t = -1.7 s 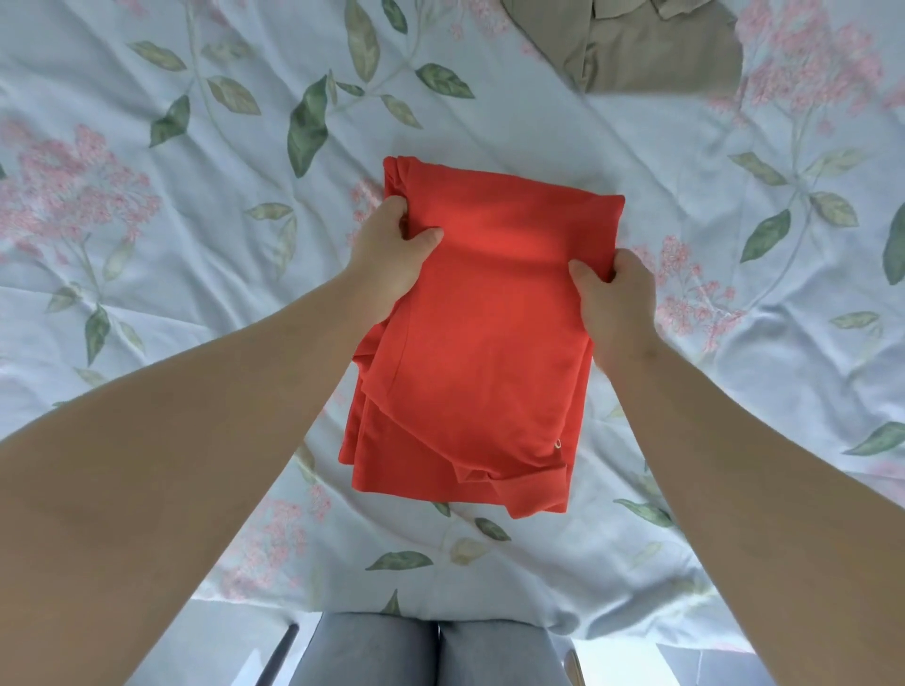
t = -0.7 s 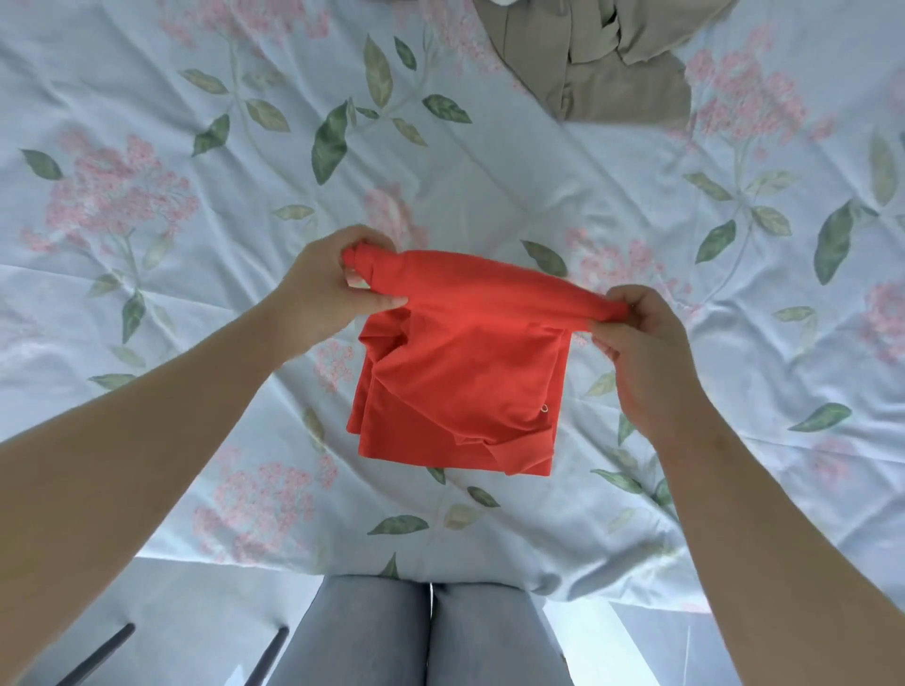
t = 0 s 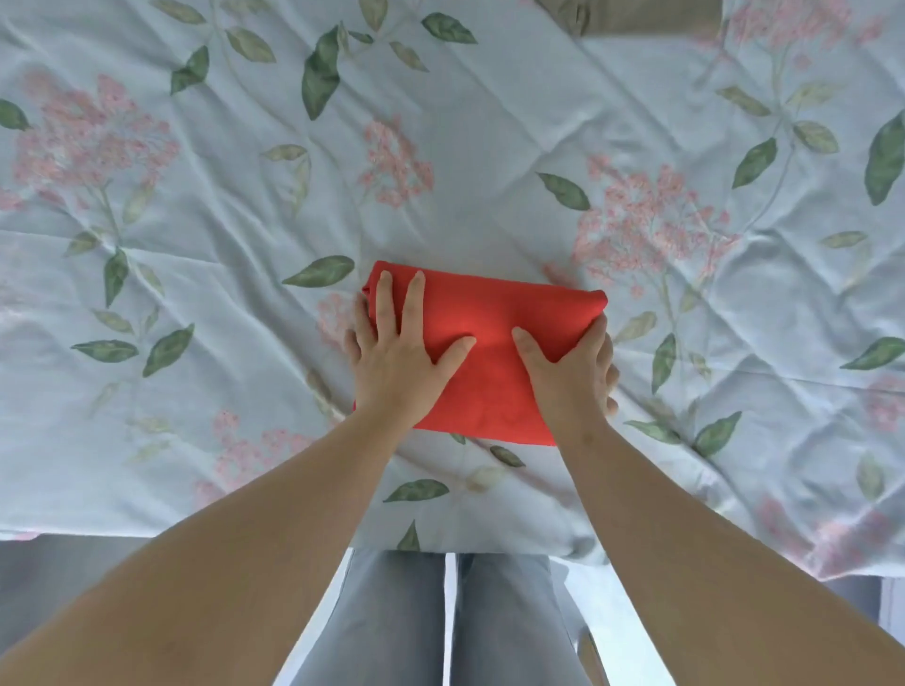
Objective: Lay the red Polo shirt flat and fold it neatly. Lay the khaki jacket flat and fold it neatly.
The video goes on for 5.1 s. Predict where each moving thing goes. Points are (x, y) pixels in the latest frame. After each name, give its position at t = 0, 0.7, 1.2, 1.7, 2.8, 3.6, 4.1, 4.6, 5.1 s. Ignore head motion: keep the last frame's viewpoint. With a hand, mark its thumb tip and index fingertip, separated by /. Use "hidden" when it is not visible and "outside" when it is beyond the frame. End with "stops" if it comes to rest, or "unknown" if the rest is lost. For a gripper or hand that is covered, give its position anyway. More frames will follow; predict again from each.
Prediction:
red polo shirt: (485, 356) (576, 378) hidden hidden outside outside outside stops
khaki hooded jacket: (636, 17) (636, 17) (636, 17) (636, 17) (636, 17) (636, 17) (636, 17) (636, 17) outside
left hand: (477, 338)/(417, 271) (504, 307)/(492, 298) unknown
right hand: (517, 327)/(600, 310) (682, 334)/(673, 335) unknown

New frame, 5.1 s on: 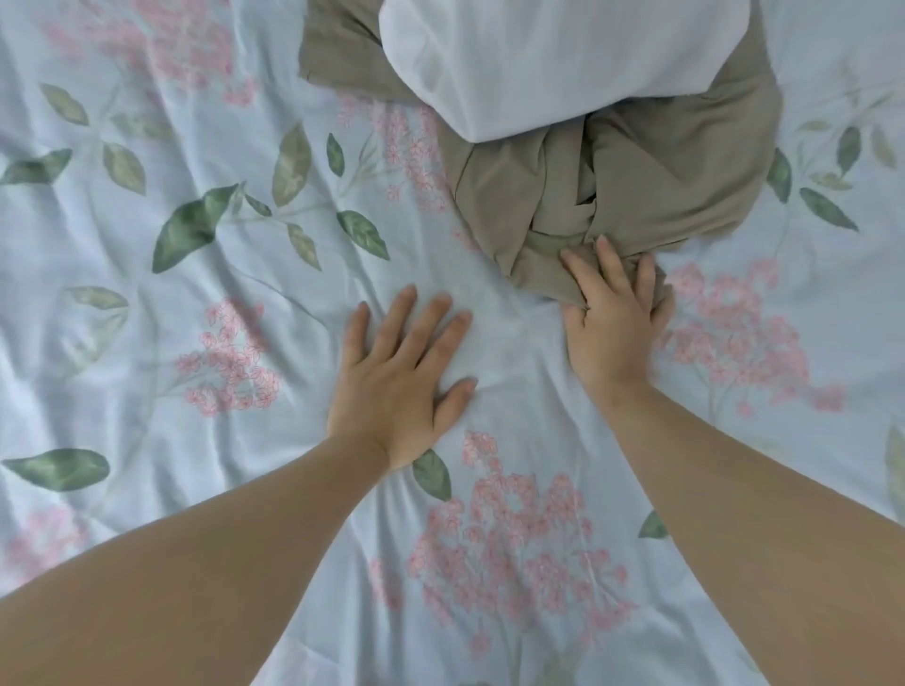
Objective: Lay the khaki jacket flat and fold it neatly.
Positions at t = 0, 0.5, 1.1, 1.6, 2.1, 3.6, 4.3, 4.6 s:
khaki hooded jacket: (601, 177) (653, 213) hidden hidden hidden hidden hidden hidden
right hand: (571, 296)/(567, 249) (702, 376)/(693, 421) unknown

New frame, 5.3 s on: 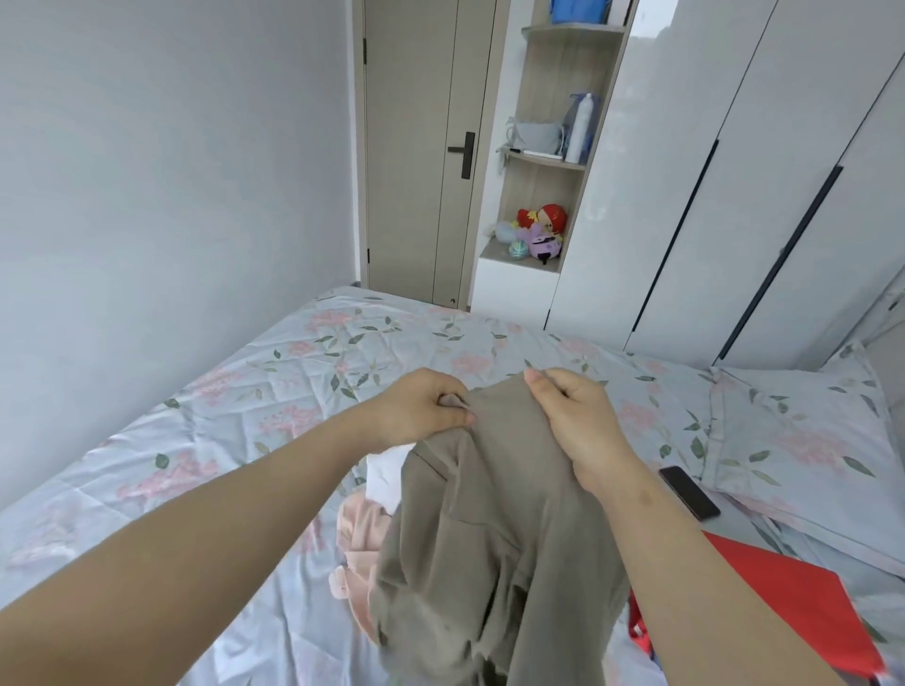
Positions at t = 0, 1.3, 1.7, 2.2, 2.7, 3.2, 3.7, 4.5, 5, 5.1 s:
khaki hooded jacket: (498, 530) (441, 523) (454, 521) (483, 496) (517, 506) (474, 498) (469, 499) (117, 408) outside outside
left hand: (470, 417)/(472, 419) (462, 368)/(449, 365) (420, 388)/(417, 385) (443, 226)/(468, 226) (514, 479)/(504, 462) (456, 318)/(499, 351) (436, 413)/(439, 395) outside outside outside
right hand: (520, 367)/(519, 403) (540, 414)/(565, 386) (538, 382)/(527, 378) (466, 444)/(466, 405) (585, 262)/(556, 264) (548, 390)/(511, 406) (532, 370)/(516, 368) (179, 281)/(184, 250) outside (21, 210)/(12, 165)

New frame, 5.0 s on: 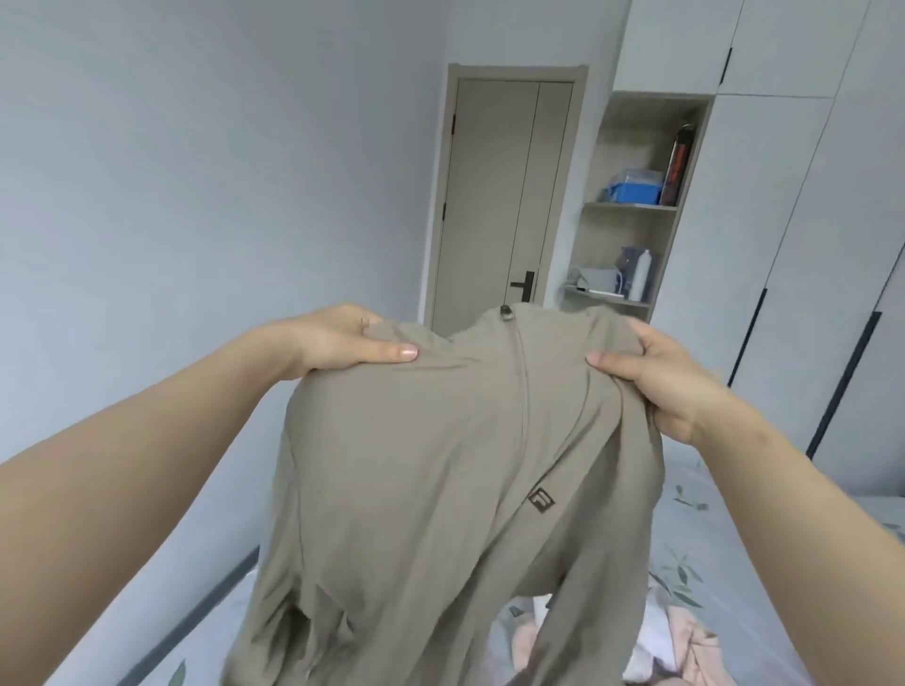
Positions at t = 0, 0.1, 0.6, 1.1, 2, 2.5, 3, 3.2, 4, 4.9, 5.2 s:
khaki hooded jacket: (460, 495) (452, 535) (466, 568) (458, 569) (422, 507) (414, 574) (410, 582) (411, 578) (409, 586) (396, 598) (395, 603)
left hand: (420, 356)/(403, 363) (402, 374)/(385, 401) (415, 440)/(428, 443) (410, 478)/(421, 473) (425, 420)/(408, 412) (396, 608)/(394, 586) (324, 629)/(302, 609) (304, 608)/(309, 610) outside outside outside
right hand: (585, 354)/(580, 321) (562, 399)/(550, 370) (535, 456)/(522, 405) (514, 501)/(502, 495) (466, 427)/(484, 419) (429, 615)/(444, 597) (408, 638)/(417, 633) (389, 642)/(404, 637) outside/(397, 665) outside outside

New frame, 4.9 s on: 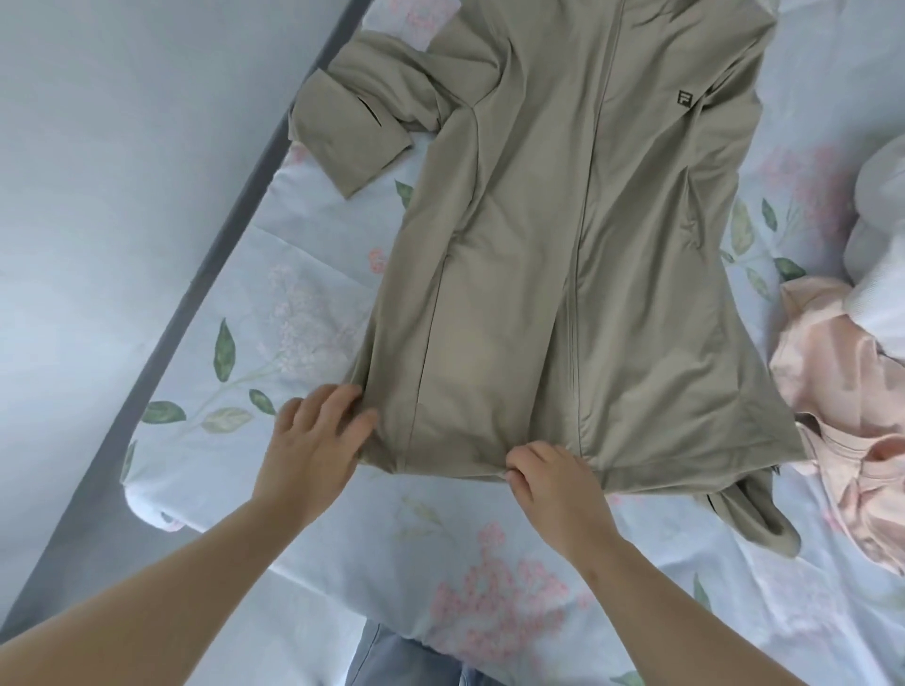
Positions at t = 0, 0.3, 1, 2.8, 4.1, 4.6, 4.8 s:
khaki hooded jacket: (573, 255) (570, 264) (537, 273) (541, 244) (571, 246) (561, 301) (552, 312)
left hand: (343, 450)/(360, 416) (290, 456)/(334, 443) (438, 487)/(457, 426) (643, 290)/(635, 259) (691, 287)/(689, 254) (576, 448)/(574, 410) (563, 471)/(561, 429)
right hand: (513, 466)/(511, 476) (491, 462)/(495, 476) (596, 508)/(598, 429) (758, 280)/(744, 298) (803, 288)/(805, 306) (683, 478)/(690, 498) (642, 541)/(650, 559)

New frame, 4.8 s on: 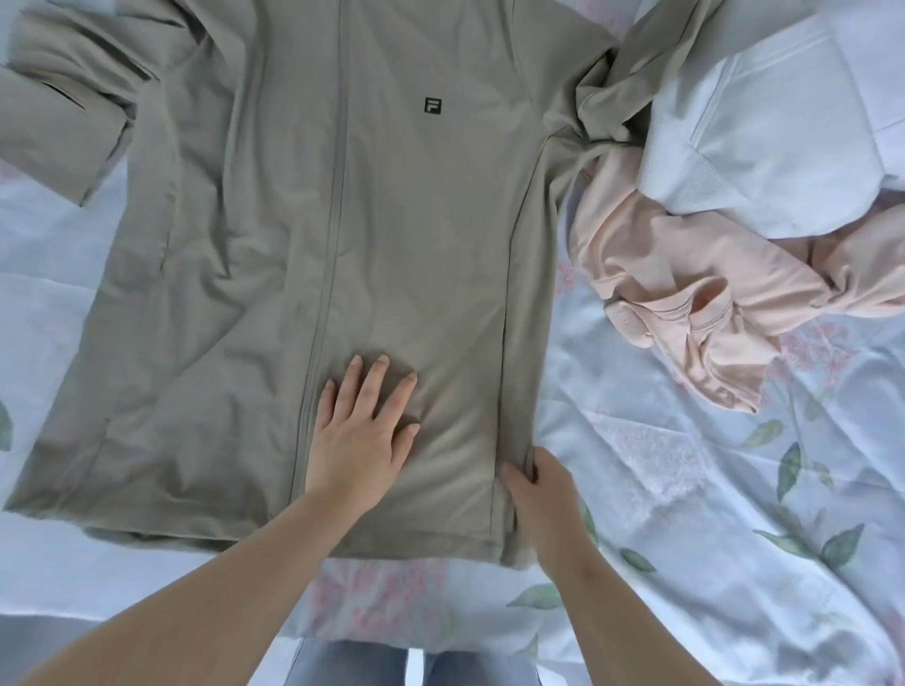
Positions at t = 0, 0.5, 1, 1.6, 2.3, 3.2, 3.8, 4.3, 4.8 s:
khaki hooded jacket: (332, 262) (352, 281) (339, 254) (327, 217) (234, 150) outside outside outside (313, 196)
left hand: (409, 422)/(403, 380) (410, 489)/(409, 441) (272, 355)/(257, 309) (87, 111)/(24, 109) outside unknown
right hand: (502, 464)/(514, 479) (573, 525)/(566, 533) (396, 365)/(406, 316) (244, 259)/(280, 213) (174, 205)/(211, 171) outside outside (136, 19)/(163, 47) (394, 205)/(401, 219)

